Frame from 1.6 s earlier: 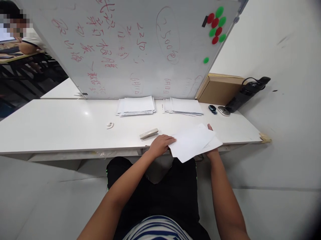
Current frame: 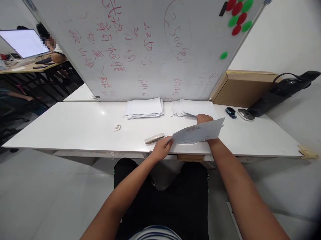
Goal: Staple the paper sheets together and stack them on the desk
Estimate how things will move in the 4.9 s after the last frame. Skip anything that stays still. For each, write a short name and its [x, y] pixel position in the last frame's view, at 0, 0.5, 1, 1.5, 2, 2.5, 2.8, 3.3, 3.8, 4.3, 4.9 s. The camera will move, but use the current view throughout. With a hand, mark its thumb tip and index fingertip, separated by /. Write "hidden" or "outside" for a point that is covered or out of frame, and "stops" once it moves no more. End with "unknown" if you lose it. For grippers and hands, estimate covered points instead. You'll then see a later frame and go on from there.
paper sheets with red stamp and blank cover: [197, 132] [193, 129] [185, 123] [184, 121] [178, 124] [177, 132] [181, 131] [187, 136] [184, 136] [187, 139] [188, 138]
left hand: [172, 140]/[175, 142] [171, 139]/[171, 145] [169, 136]/[170, 138] [169, 136]/[169, 140] [168, 137]/[170, 134] [162, 132]/[169, 135] [168, 137]/[170, 134] [173, 137]/[172, 133] [173, 137]/[173, 133] [175, 137]/[175, 137] [175, 138]/[176, 140]

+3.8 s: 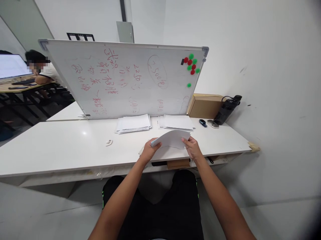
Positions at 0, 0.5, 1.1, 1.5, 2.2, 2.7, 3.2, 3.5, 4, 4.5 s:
white stapler: [145, 148] [145, 148] [145, 148] [145, 148] [145, 148] [144, 144] [138, 139] [143, 137] stops
paper sheets with red stamp and blank cover: [171, 141] [173, 144] [174, 143] [174, 141] [172, 142] [174, 133] [164, 141] stops
left hand: [162, 142]/[161, 140] [163, 142]/[164, 143] [164, 143]/[165, 146] [163, 143]/[165, 145] [160, 142]/[161, 145] [144, 147]/[143, 145] [140, 140]/[139, 136] [143, 139]/[142, 134] stops
right hand: [182, 139]/[181, 135] [181, 143]/[181, 138] [181, 143]/[181, 140] [178, 142]/[178, 141] [177, 142]/[177, 142] [178, 140]/[179, 139] [172, 143]/[172, 142] [172, 143]/[172, 141] [171, 143]/[172, 141] [173, 142]/[175, 140]

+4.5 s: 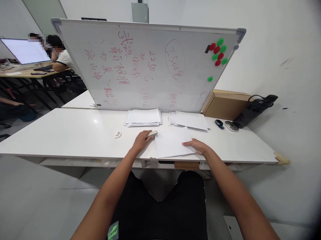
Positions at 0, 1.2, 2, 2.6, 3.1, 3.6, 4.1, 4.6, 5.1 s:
paper sheets with red stamp and blank cover: [175, 143] [174, 142] [174, 140] [174, 140] [174, 141] [174, 141] [174, 142] [174, 141] [180, 137]
left hand: [152, 136]/[152, 131] [161, 126]/[159, 131] [161, 127]/[161, 128] [161, 128]/[161, 128] [162, 128]/[162, 128] [162, 128]/[162, 128] [162, 128]/[162, 128] [151, 122]/[154, 122] [149, 139]/[146, 135]

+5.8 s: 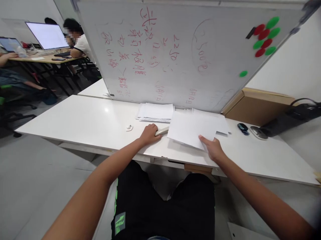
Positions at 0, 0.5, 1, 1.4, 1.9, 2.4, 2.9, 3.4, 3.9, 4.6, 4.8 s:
paper sheets with red stamp and blank cover: [193, 129] [160, 109] [159, 111] stops
printed paper sheets with QR code: hidden hidden [206, 119] [206, 119] [208, 120] [212, 118] [190, 146] [190, 148] [188, 147] [188, 146] [190, 142]
left hand: [161, 136]/[158, 134] [161, 135]/[157, 132] [161, 135]/[157, 132] [161, 135]/[157, 131] [161, 134]/[158, 131] [158, 130]/[155, 129] [157, 130]/[154, 127] [169, 149]/[173, 142] [170, 147]/[173, 140] stops
right hand: [198, 136]/[201, 134] [167, 112]/[169, 111] [168, 109]/[180, 102] [203, 128]/[204, 121] [209, 129]/[205, 125] [210, 126]/[212, 118] [192, 158]/[187, 147] [197, 145]/[195, 136] [204, 127]/[200, 123] [202, 129]/[201, 129] [200, 139]/[202, 141]

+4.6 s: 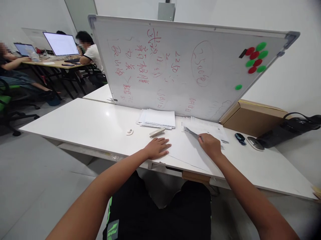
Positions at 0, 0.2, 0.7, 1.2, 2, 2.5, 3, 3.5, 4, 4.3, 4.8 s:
printed paper sheets with QR code: [187, 152] [189, 148] [184, 155] [180, 152] [180, 154] [180, 155] [184, 151] [177, 151] [178, 163] [184, 172] [191, 150]
left hand: [168, 152]/[172, 145] [168, 152]/[171, 145] [167, 153]/[168, 147] [166, 152]/[170, 141] [166, 152]/[170, 146] [164, 154]/[166, 154] [164, 151]/[162, 147] [164, 147]/[163, 142] [163, 159]/[163, 149] [162, 173]/[156, 162] [169, 147]/[168, 145]
right hand: [201, 136]/[200, 136] [199, 146]/[200, 148] [183, 162]/[182, 165] [181, 152]/[182, 157] [179, 155]/[180, 160] [180, 156]/[180, 159] [184, 152]/[184, 154] [177, 154]/[176, 149] [189, 175]/[195, 165] [198, 180]/[203, 175] [202, 156]/[202, 149]

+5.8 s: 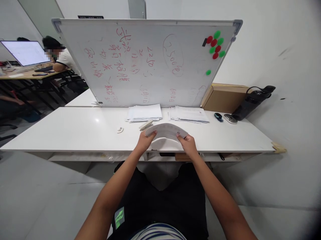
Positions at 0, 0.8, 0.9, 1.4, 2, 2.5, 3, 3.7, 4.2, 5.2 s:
white stapler: [146, 125] [148, 125] [151, 128] [151, 135] [155, 134] [156, 134] hidden hidden hidden [152, 135]
printed paper sheets with QR code: [165, 133] [181, 156] [181, 156] [173, 152] [173, 152] [172, 152] [172, 152] [172, 153] [172, 154] [187, 148]
left hand: [156, 130]/[156, 129] [146, 127]/[148, 122] [148, 130]/[150, 126] [153, 134]/[155, 130] [160, 124]/[159, 126] [161, 127]/[159, 126] unknown
right hand: [178, 133]/[176, 132] [191, 160]/[190, 157] [191, 161]/[190, 156] [183, 156]/[182, 151] [183, 155]/[183, 150] [182, 155]/[182, 151] [182, 155]/[182, 151] [182, 155]/[182, 151] [181, 157]/[182, 153] [197, 155]/[199, 151]

